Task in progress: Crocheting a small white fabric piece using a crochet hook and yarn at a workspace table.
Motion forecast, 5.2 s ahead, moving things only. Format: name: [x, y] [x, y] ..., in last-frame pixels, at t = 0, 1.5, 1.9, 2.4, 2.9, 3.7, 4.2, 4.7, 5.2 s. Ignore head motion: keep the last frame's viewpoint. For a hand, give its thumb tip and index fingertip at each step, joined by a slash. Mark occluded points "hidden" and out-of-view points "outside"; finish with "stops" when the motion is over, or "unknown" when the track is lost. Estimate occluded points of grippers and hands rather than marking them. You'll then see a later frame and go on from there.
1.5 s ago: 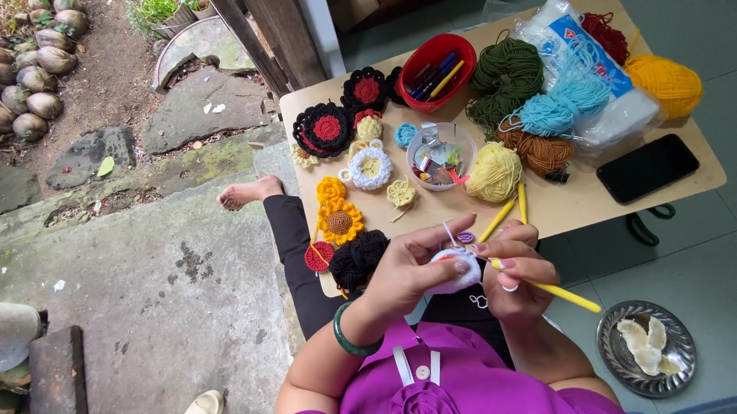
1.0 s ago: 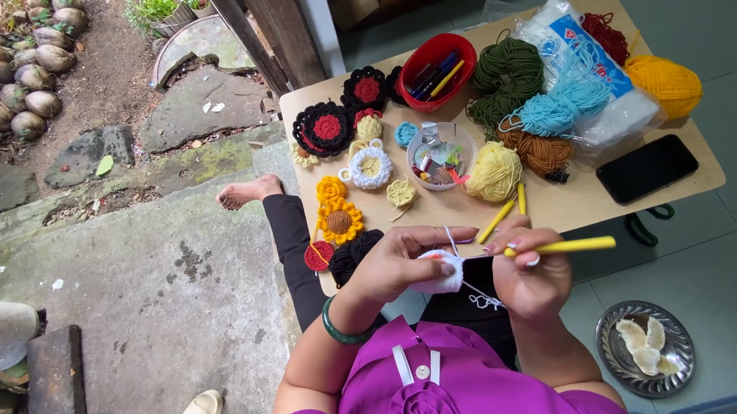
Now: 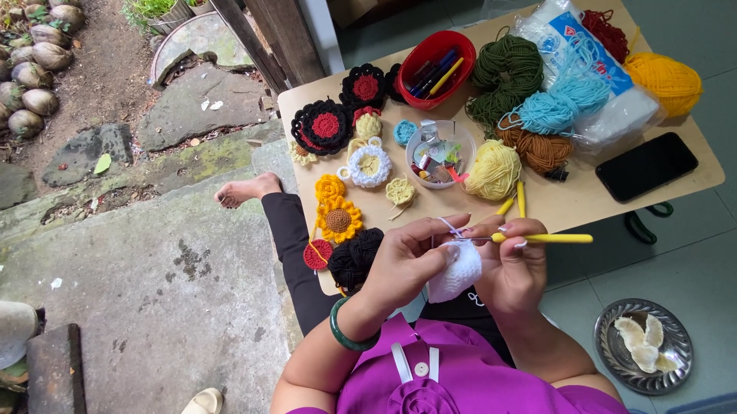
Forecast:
yellow-handled crochet hook: [527, 238] [495, 313] [524, 309] [544, 301] [544, 293] [551, 283] [548, 239] [543, 246] [555, 266]
small white crochet piece: [456, 271] [452, 269] [449, 275] [450, 257] [463, 273] [452, 266] [455, 271] [458, 275] [453, 271]
left hand: [460, 251]/[467, 215] [456, 251]/[456, 218] [456, 264]/[466, 225] [446, 247]/[463, 217] [470, 280]/[474, 221] [468, 268]/[472, 222] [469, 273]/[483, 237] [457, 258]/[466, 227] [450, 254]/[461, 231]
right hand: [519, 241]/[505, 237] [457, 290]/[472, 286] [480, 302]/[482, 288] [498, 297]/[502, 280] [509, 292]/[507, 277] [524, 289]/[517, 276] [542, 248]/[526, 245] [530, 249]/[517, 244] [522, 276]/[509, 265]

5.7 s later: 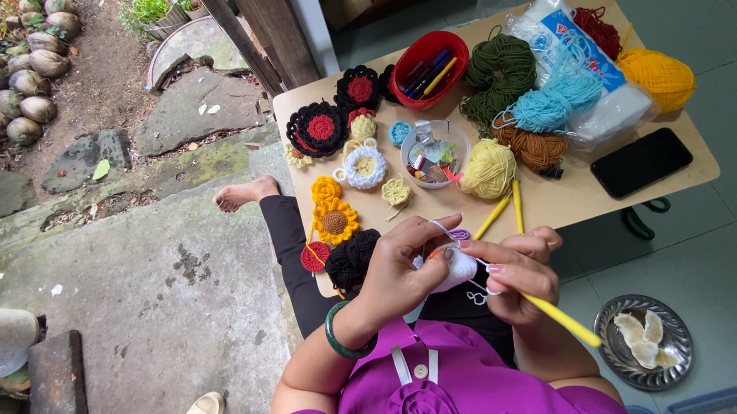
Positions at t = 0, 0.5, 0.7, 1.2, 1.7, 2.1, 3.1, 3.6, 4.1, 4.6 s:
yellow-handled crochet hook: [537, 300] [496, 311] [499, 309] [533, 308] [543, 288] [500, 303] [537, 224] [531, 241] [517, 226] [514, 227]
left hand: [444, 253]/[455, 219] [456, 251]/[456, 212] [470, 257]/[473, 219] [450, 246]/[465, 215] [458, 260]/[475, 225] [471, 254]/[463, 207] [456, 271]/[477, 241] [458, 248]/[466, 221] stops
right hand: [486, 296]/[491, 275] [465, 291]/[473, 283] [472, 286]/[479, 281] [488, 297]/[495, 284] [501, 290]/[500, 273] [467, 280]/[476, 279] [532, 232]/[517, 233] [515, 241]/[506, 235] [514, 229]/[502, 224] [516, 232]/[502, 228]

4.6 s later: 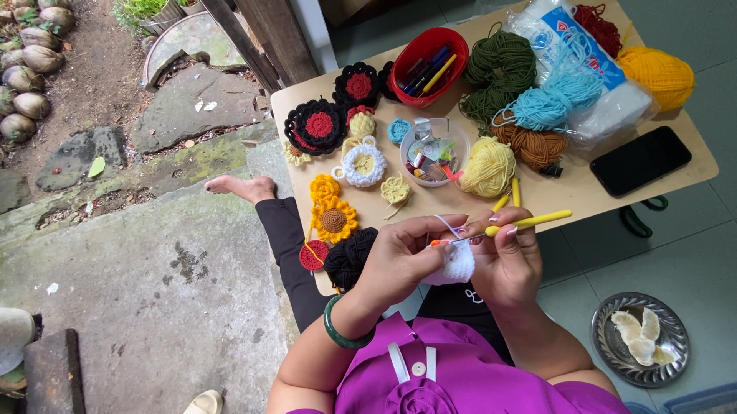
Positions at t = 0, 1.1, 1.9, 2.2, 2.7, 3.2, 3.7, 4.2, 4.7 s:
yellow-handled crochet hook: [514, 225] [516, 313] [483, 315] [477, 309] [497, 305] [500, 319] [496, 320] [539, 267] [532, 255]
small white crochet piece: [453, 262] [447, 259] [445, 260] [447, 258] [446, 270] [437, 256] [429, 245] [455, 261] [457, 260]
left hand: [457, 249]/[468, 219] [442, 246]/[450, 219] [445, 249]/[431, 207] [451, 253]/[440, 206] [453, 261]/[453, 207] [443, 250]/[442, 200] [448, 241]/[458, 209] [452, 254]/[452, 199] [459, 259]/[466, 207]
right hand: [516, 230]/[501, 226] [466, 288]/[479, 277] [457, 292]/[462, 294] [455, 279]/[454, 286] [465, 293]/[464, 286] [466, 305]/[468, 294] [460, 295]/[458, 283] [515, 266]/[507, 258] [511, 255]/[502, 249]

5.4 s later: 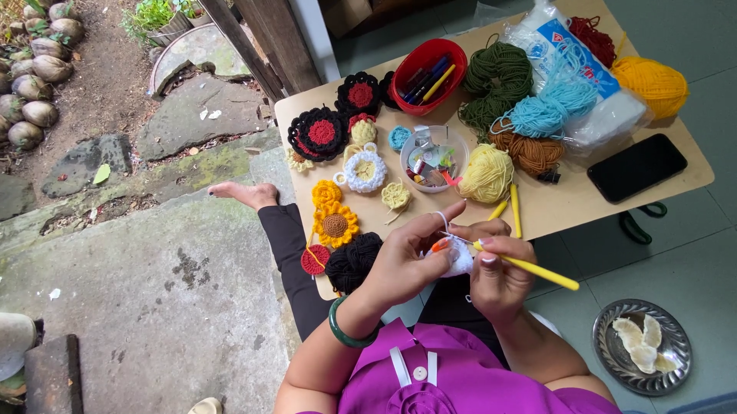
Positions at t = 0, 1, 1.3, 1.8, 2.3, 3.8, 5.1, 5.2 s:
yellow-handled crochet hook: [515, 261] [537, 277] [541, 273] [536, 253] [539, 246] [500, 275] [466, 276] [470, 277]
small white crochet piece: [455, 258] [446, 272] [441, 272] [435, 272] [454, 269] [442, 255] [435, 237] [431, 239]
left hand: [453, 257]/[459, 209] [455, 269]/[457, 204] [450, 271]/[458, 209] [439, 268]/[471, 218] [461, 267]/[476, 213] [433, 238]/[434, 206] [428, 233]/[430, 212] [426, 236]/[429, 214]
right hand: [489, 256]/[479, 250] [515, 283]/[505, 277] [518, 280]/[507, 272] [519, 263]/[505, 258] [532, 252]/[517, 246] [455, 269]/[461, 258] [438, 244]/[438, 241] [436, 248]/[438, 244]

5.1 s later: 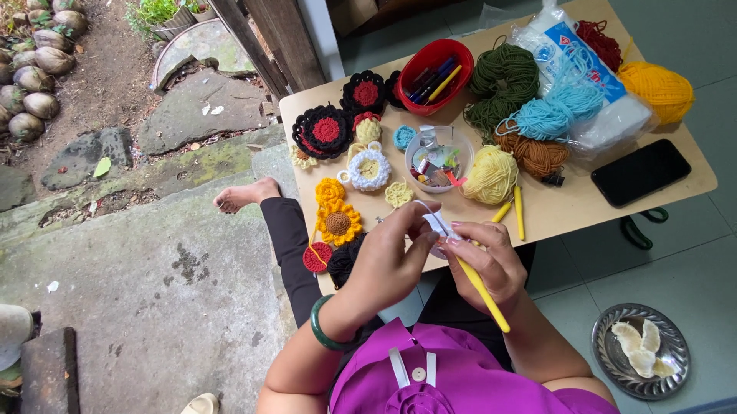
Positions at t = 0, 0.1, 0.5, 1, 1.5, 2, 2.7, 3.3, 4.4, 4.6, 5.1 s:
yellow-handled crochet hook: [472, 278] [476, 279] [480, 279] [486, 289] [493, 294] [501, 291] [500, 283] [494, 286] [469, 273] [462, 279] [457, 261]
small white crochet piece: [441, 238] [437, 240] [436, 246] [442, 251] [440, 261] [436, 266] [436, 265] [436, 261] [428, 247] [429, 244] [426, 239]
left hand: [434, 234]/[437, 213] [432, 237]/[436, 216] [445, 241]/[447, 214] [446, 235]/[450, 215] [454, 245]/[457, 225] [456, 247]/[456, 232] [450, 245]/[448, 232] [440, 243]/[441, 223] [426, 243]/[433, 214] [424, 242]/[431, 214] [426, 233]/[438, 198]
right hand: [444, 245]/[445, 242] [442, 250]/[445, 245] [441, 248]/[454, 238] [446, 247]/[458, 240] [447, 256]/[461, 249] [452, 256]/[462, 252] [451, 255]/[463, 249] [445, 252]/[458, 245] [431, 251]/[434, 248] [431, 244]/[428, 247] [434, 232]/[435, 230]

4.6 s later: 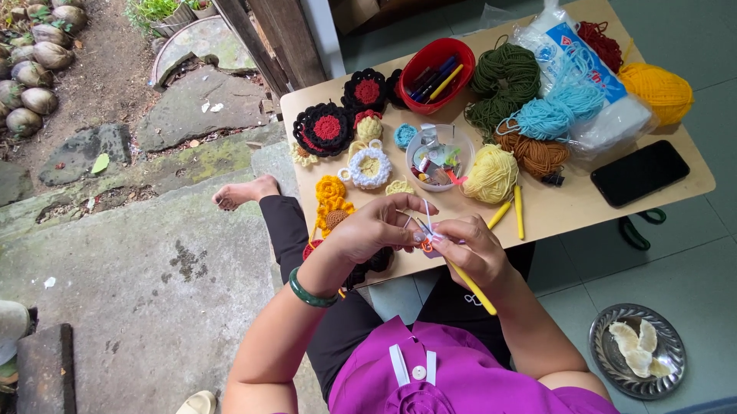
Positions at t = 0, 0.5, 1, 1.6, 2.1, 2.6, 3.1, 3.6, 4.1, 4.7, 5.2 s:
yellow-handled crochet hook: [463, 276] [458, 258] [463, 260] [479, 265] [481, 266] [484, 273] [496, 258] [499, 260] [508, 253] [484, 248] [486, 214]
left hand: [425, 240]/[432, 212] [427, 230]/[439, 196] [425, 221]/[433, 189] [442, 229]/[447, 193] [444, 226]/[450, 197] [442, 227]/[447, 204] [438, 224]/[452, 209] [429, 223]/[436, 198] [431, 228]/[445, 202] [438, 209]/[429, 184] [431, 205]/[422, 171]
right hand: [432, 241]/[429, 244] [435, 229]/[436, 227] [432, 229]/[435, 223] [442, 233]/[452, 227] [443, 227]/[449, 220] [444, 229]/[448, 225] [446, 229]/[450, 224] [446, 237]/[453, 228] [453, 228]/[460, 222] [450, 215]/[453, 208] [458, 207]/[455, 196]

